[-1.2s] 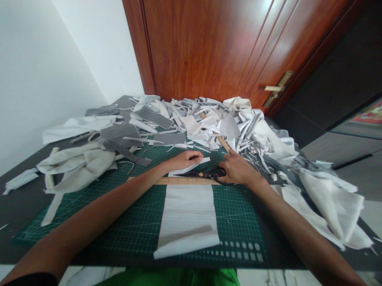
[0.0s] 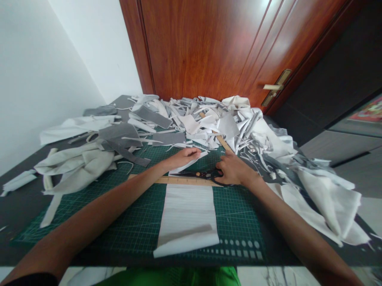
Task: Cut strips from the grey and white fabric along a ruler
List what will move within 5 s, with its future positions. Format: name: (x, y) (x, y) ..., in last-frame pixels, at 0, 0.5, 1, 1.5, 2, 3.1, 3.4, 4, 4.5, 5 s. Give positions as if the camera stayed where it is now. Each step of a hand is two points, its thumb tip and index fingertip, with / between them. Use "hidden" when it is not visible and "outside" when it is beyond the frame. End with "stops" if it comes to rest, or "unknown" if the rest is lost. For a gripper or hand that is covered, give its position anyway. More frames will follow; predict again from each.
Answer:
black tailor's scissors: (202, 175) (198, 175) (197, 175) (198, 174) (198, 175) (219, 161) stops
narrow white fabric strip: (189, 164) (188, 163) (187, 163) (185, 160) (184, 159) (187, 155) (189, 156) (188, 156) (185, 150) (183, 151)
left hand: (203, 155)/(198, 159) (203, 154)/(199, 159) (202, 153)/(197, 158) (201, 149)/(195, 155) (196, 144)/(190, 150) (189, 154)/(189, 157) (189, 154)/(189, 156) (189, 154)/(189, 156) (189, 150)/(191, 147) (189, 155)/(194, 156)
right hand: (214, 178)/(221, 175) (207, 178)/(217, 175) (207, 176)/(216, 172) (208, 174)/(216, 170) (208, 173)/(216, 170) (231, 167)/(236, 168) stops

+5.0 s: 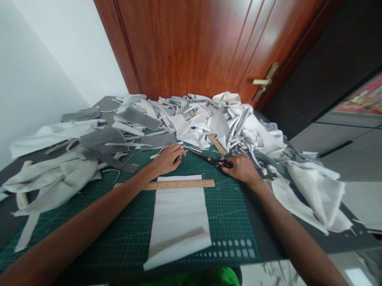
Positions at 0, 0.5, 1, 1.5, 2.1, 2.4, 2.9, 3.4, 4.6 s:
black tailor's scissors: (213, 161) (214, 161) (213, 160) (213, 161) (213, 161) (214, 160) (214, 160) (214, 161) (223, 168)
wooden ruler: (165, 185) (165, 185) (165, 185) (166, 184) (168, 177) stops
white rectangular fabric piece: (180, 218) (180, 218) (180, 218) (180, 218) (183, 207) stops
left hand: (180, 157)/(185, 158) (179, 157)/(185, 159) (187, 167)/(185, 172) (196, 190)/(194, 181) (196, 181)/(196, 175) (196, 179)/(195, 174) (179, 179)/(180, 169) (174, 178)/(174, 174) (174, 177)/(174, 174)
right hand: (223, 165)/(229, 169) (223, 165)/(229, 169) (224, 165)/(229, 168) (223, 165)/(229, 168) (223, 165)/(229, 167) (224, 166)/(230, 168) (223, 165)/(230, 168) (224, 166)/(231, 171) (233, 171)/(238, 169)

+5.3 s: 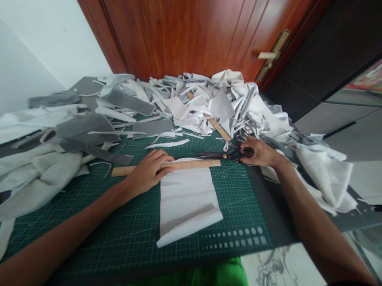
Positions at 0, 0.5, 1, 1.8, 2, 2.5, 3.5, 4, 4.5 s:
black tailor's scissors: (229, 156) (229, 155) (230, 156) (229, 157) (229, 157) (229, 156) (212, 153) (215, 149) (220, 147)
right hand: (239, 160)/(245, 156) (239, 158)/(244, 154) (240, 159)/(244, 155) (239, 159)/(246, 156) (239, 159)/(246, 156) (239, 159)/(247, 157) (223, 157)/(231, 157) (226, 152)/(233, 151) (232, 149)/(236, 145)

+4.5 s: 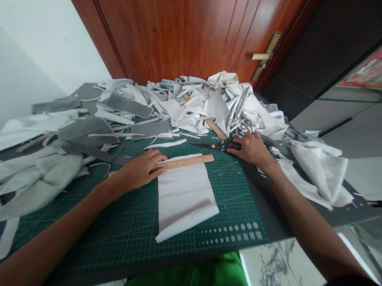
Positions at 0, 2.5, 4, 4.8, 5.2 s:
wooden ruler: (165, 165) (128, 193) (155, 192) (165, 169) (167, 177)
white rectangular fabric piece: (185, 195) (142, 203) (177, 201) (176, 191) (179, 203)
left hand: (165, 167)/(166, 163) (117, 190)/(117, 196) (170, 192)/(170, 183) (167, 171)/(171, 159) (171, 187)/(178, 170)
right hand: (228, 148)/(232, 144) (201, 188)/(198, 190) (198, 175)/(191, 172) (194, 171)/(191, 166) (197, 173)/(193, 169)

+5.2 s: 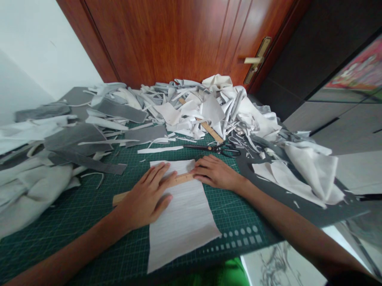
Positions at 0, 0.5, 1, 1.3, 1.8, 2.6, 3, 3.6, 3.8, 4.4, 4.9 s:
black tailor's scissors: (214, 149) (214, 149) (214, 149) (214, 149) (214, 149) (214, 149) (205, 150) (221, 140) (216, 147) stops
wooden ruler: (164, 184) (167, 178) (169, 177) (169, 178) (169, 177) (170, 180) (173, 179) (175, 178) stops
white rectangular fabric piece: (178, 211) (184, 216) stops
left hand: (169, 194)/(176, 176) (169, 192)/(179, 177) (168, 190)/(180, 176) (167, 190)/(178, 176) (168, 190)/(178, 174) (153, 175)/(161, 163) (153, 176)/(162, 163) (152, 173)/(161, 162) (157, 175)/(164, 169) (159, 186)/(168, 188) (164, 183)/(174, 175)
right hand: (194, 178)/(191, 174) (193, 178)/(191, 172) (195, 176)/(192, 170) (195, 176)/(191, 171) (195, 175)/(191, 171) (208, 157)/(204, 146) (213, 153)/(210, 150) (226, 142)/(223, 141) (223, 143)/(220, 142) (218, 151)/(216, 150) (220, 150)/(219, 150)

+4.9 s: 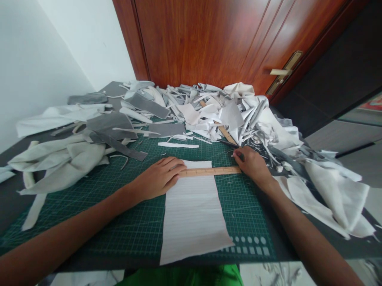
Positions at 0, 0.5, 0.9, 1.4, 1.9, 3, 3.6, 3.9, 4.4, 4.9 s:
wooden ruler: (191, 172) (189, 173) (182, 174) (181, 201) (183, 201) (193, 195) (192, 196) (191, 195) (189, 195) (194, 194)
white rectangular fabric piece: (194, 209) (194, 209) (194, 209) (193, 220) (193, 225) stops
small pink chalk piece: (235, 153) (234, 149) (205, 174) (207, 202) (208, 198) (188, 186) (173, 188) (173, 185) (175, 183) (181, 172)
left hand: (178, 175)/(188, 170) (178, 173)/(185, 168) (175, 168)/(184, 164) (175, 170)/(183, 160) (179, 194)/(187, 195) (173, 202)/(170, 194) (174, 203)/(163, 195) (168, 201)/(156, 197) (167, 200)/(160, 197) (180, 225)/(197, 207)
right hand: (235, 154)/(233, 155) (233, 152)/(232, 151) (209, 180)/(207, 182) (206, 203)/(205, 206) (207, 200)/(206, 201) (189, 187)/(184, 188) (171, 191)/(171, 190) (173, 188)/(173, 189) (174, 184)/(173, 186) (178, 174)/(178, 175)

